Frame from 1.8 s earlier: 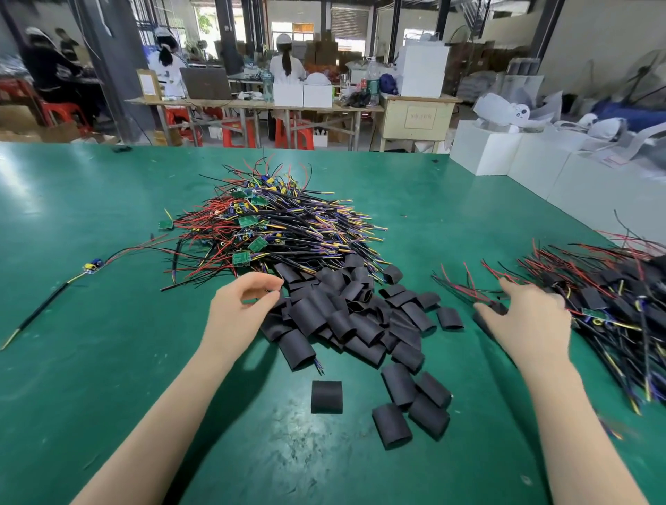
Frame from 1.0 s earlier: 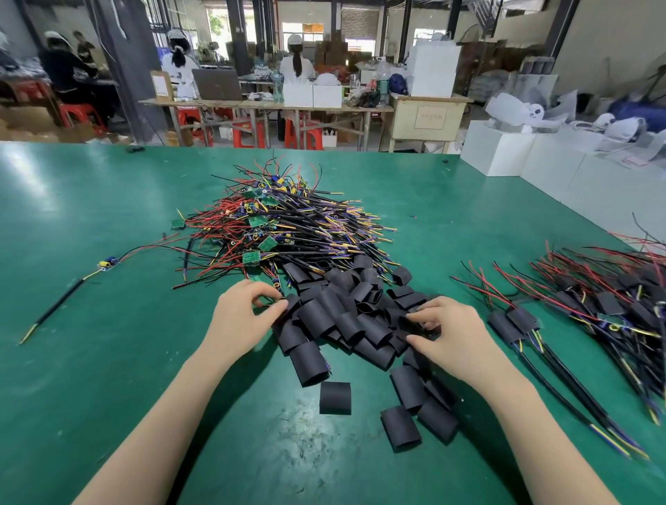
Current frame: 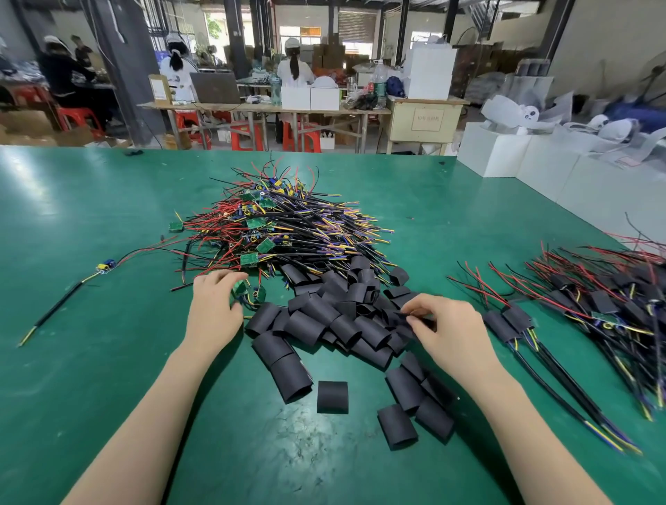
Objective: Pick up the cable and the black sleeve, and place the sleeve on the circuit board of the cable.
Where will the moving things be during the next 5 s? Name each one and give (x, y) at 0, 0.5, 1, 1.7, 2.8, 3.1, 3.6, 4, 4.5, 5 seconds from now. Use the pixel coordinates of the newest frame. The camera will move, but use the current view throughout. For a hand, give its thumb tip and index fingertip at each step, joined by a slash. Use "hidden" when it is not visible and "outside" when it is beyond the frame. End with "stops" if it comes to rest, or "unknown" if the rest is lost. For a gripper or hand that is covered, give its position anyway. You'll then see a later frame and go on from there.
cable with green circuit board: (239, 291) (227, 279) (223, 267) (236, 258) (265, 276) (273, 280) (318, 319) (328, 312) (334, 321) (330, 324)
black sleeve: hidden (371, 331) (372, 331) (383, 308) (401, 296) (386, 309) (360, 323) (370, 315) (367, 328) (363, 326)
left hand: (228, 304)/(242, 279) (241, 290)/(234, 278) (235, 252)/(234, 260) (237, 245)/(250, 249) (278, 275)/(279, 272) (283, 286)/(286, 277) (337, 336)/(332, 316) (328, 326)/(325, 303) (334, 334)/(342, 307) (329, 335)/(336, 316)
right hand: (411, 319)/(402, 314) (376, 340)/(382, 323) (366, 340)/(375, 326) (387, 319)/(382, 306) (403, 303)/(399, 287) (390, 319)/(384, 299) (365, 334)/(361, 311) (373, 326)/(371, 304) (371, 339)/(364, 318) (368, 340)/(362, 315)

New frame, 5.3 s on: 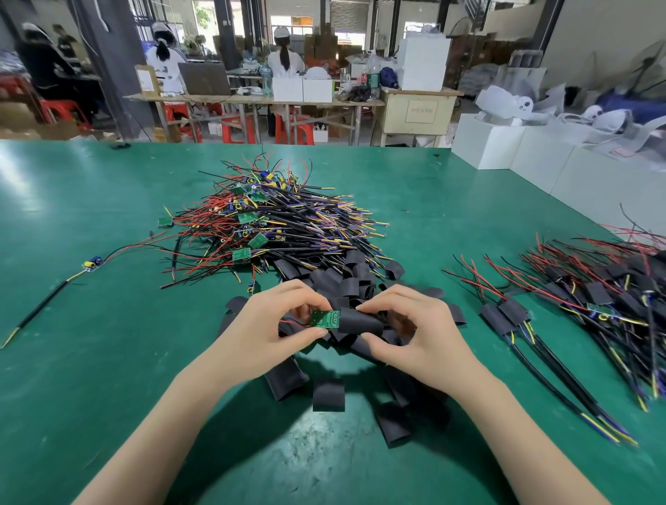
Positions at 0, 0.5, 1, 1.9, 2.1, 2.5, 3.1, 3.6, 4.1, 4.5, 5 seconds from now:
cable with green circuit board: (326, 319) (330, 322) (327, 323) (338, 326) (341, 320) (352, 328) (487, 309) (480, 318) stops
black sleeve: (360, 322) (358, 323) (359, 328) (355, 331) (357, 326) (355, 329) (485, 308) (480, 318) stops
cable with green circuit board: (254, 288) (254, 288) (254, 288) (254, 288) (254, 288) (254, 288) (254, 288) (254, 288) (249, 287) (228, 248) (181, 232)
black sleeve: hidden hidden hidden hidden hidden hidden (370, 347) (364, 346) (377, 326) (376, 312) (368, 320)
left hand: (325, 328)/(330, 311) (325, 332)/(329, 316) (324, 333)/(330, 316) (332, 336)/(334, 316) (322, 324)/(326, 309) (326, 326)/(330, 314) (273, 299)/(281, 299) (242, 291)/(239, 280) (249, 290)/(246, 281) (232, 259)/(225, 250) (196, 239)/(197, 232)
right hand: (366, 334)/(358, 311) (363, 347)/(354, 312) (359, 346)/(348, 315) (355, 347)/(346, 317) (354, 342)/(348, 312) (349, 343)/(345, 314) (479, 315)/(500, 305) (355, 358)/(361, 328) (369, 335)/(375, 319) (370, 323)/(376, 304) (362, 332)/(366, 308)

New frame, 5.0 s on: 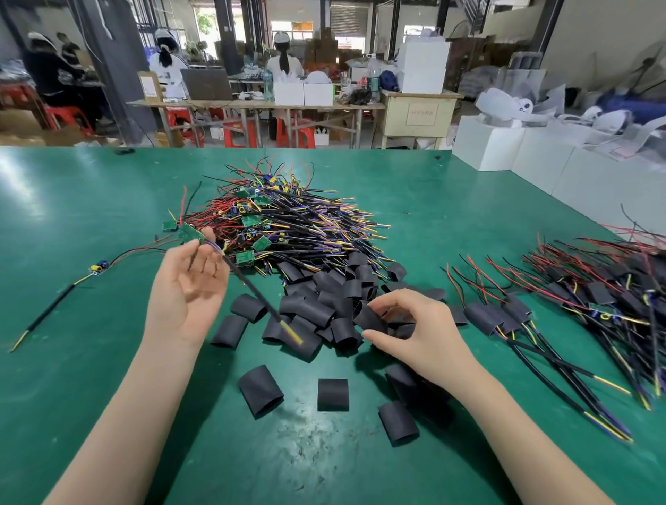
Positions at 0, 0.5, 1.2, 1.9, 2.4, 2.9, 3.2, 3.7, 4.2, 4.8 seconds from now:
cable with green circuit board: (190, 234) (222, 250) (274, 278) (333, 306) (346, 313) (340, 316) stops
black sleeve: (371, 321) (338, 356) (373, 316) (380, 308) (372, 323) (368, 323) (362, 323) (359, 325) stops
left hand: (202, 242)/(203, 235) (220, 250)/(234, 240) (273, 263)/(286, 269) (316, 312)/(327, 289) (340, 315)/(341, 298) (330, 330)/(330, 309) (333, 322)/(329, 310) (337, 328)/(327, 306) (332, 326)/(329, 304) (324, 326)/(327, 311)
right hand: (365, 333)/(369, 309) (335, 368)/(334, 341) (365, 326)/(369, 306) (378, 320)/(378, 298) (368, 333)/(366, 310) (361, 337)/(359, 308) (361, 336)/(357, 309) (358, 339)/(355, 312) (356, 337)/(354, 309) (350, 341)/(350, 311)

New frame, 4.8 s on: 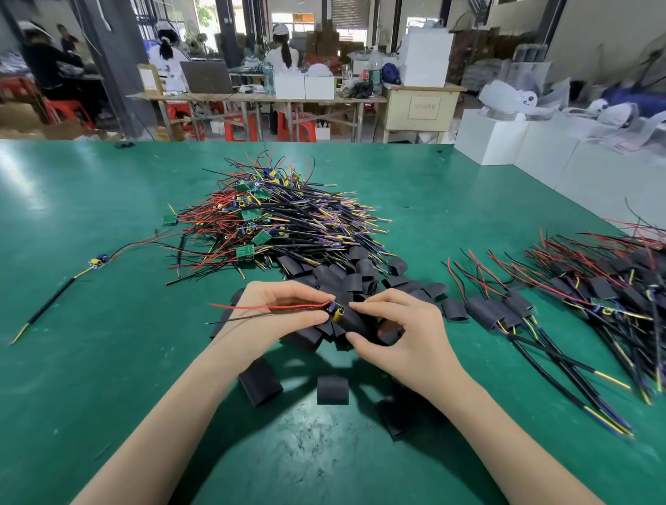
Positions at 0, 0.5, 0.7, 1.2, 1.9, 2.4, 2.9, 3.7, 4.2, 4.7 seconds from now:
cable with green circuit board: (337, 311) (347, 318) (351, 318) (350, 322) (500, 286) (500, 294) (501, 302) stops
black sleeve: (357, 322) (355, 321) (355, 319) (353, 324) (500, 286) (500, 294) (501, 302) stops
cable with green circuit board: (245, 251) (245, 251) (245, 251) (245, 251) (245, 251) (245, 251) (245, 251) (244, 236) (265, 286) (264, 292)
black sleeve: hidden hidden hidden hidden (424, 304) (424, 304) (423, 310) (420, 292) (407, 289) (398, 295)
left hand: (324, 320)/(327, 305) (330, 324)/(330, 311) (331, 321)/(335, 309) (337, 320)/(336, 313) (283, 287)/(294, 283) (246, 299)/(235, 278) (259, 292)/(245, 278) (253, 225)/(255, 232) (284, 283)/(294, 289) (282, 292)/(292, 298)
right hand: (350, 335)/(350, 305) (353, 335)/(349, 307) (353, 332)/(350, 304) (356, 331)/(347, 310) (496, 296)/(499, 295) (435, 290)/(438, 283) (416, 315)/(425, 305) (415, 303)/(420, 270) (399, 299)/(406, 257) (390, 308)/(392, 263)

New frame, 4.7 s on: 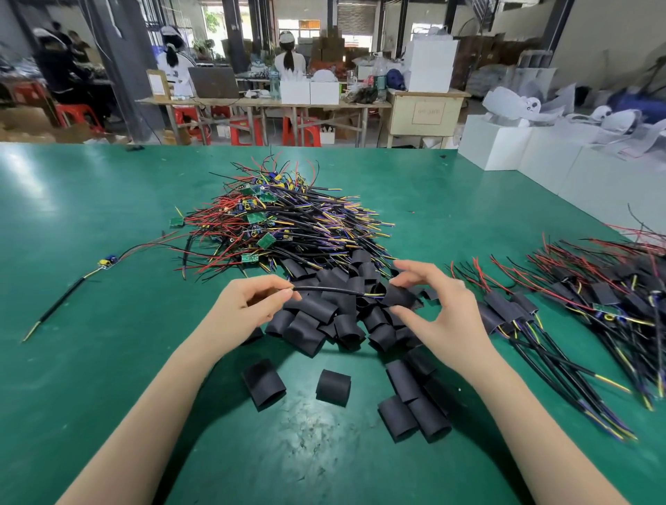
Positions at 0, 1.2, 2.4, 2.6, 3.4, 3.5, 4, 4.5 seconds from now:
cable with green circuit board: (268, 294) (323, 318) (337, 311) (353, 317) (446, 269) (499, 270) (519, 299) (522, 302)
black sleeve: (400, 298) (371, 307) (365, 314) (360, 318) (446, 269) (499, 270) (519, 299) (522, 302)
left hand: (286, 293)/(296, 300) (337, 337)/(341, 287) (327, 315)/(325, 307) (333, 316)/(330, 314) (293, 281)/(298, 276) (283, 279)/(290, 274) (286, 285)/(294, 282) (267, 288)/(276, 281)
right hand: (392, 310)/(394, 266) (369, 322)/(364, 285) (366, 328)/(363, 293) (360, 331)/(356, 297) (442, 283)/(438, 263) (494, 281)/(492, 262) (511, 298)/(519, 289) (416, 320)/(419, 311)

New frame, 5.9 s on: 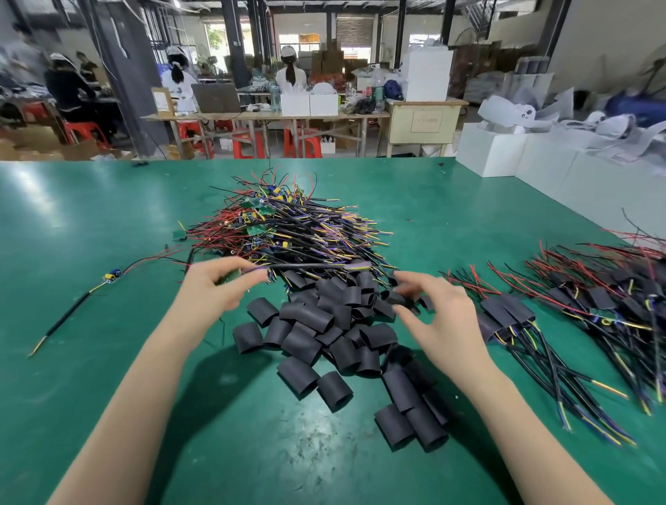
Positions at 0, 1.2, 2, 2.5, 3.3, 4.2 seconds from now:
cable with green circuit board: (245, 271) (304, 311) (311, 316) (326, 317) (335, 328) (334, 326)
black sleeve: (402, 300) (371, 316) (362, 320) (362, 318) (359, 330) (353, 327)
left hand: (270, 273)/(264, 276) (314, 304)/(332, 301) (333, 318)/(326, 313) (330, 322)/(341, 316) (335, 340)/(341, 320) (328, 338)/(331, 320)
right hand: (394, 311)/(392, 277) (366, 328)/(361, 295) (361, 331)/(355, 297) (361, 329)/(358, 296) (358, 341)/(352, 303) (350, 340)/(355, 306)

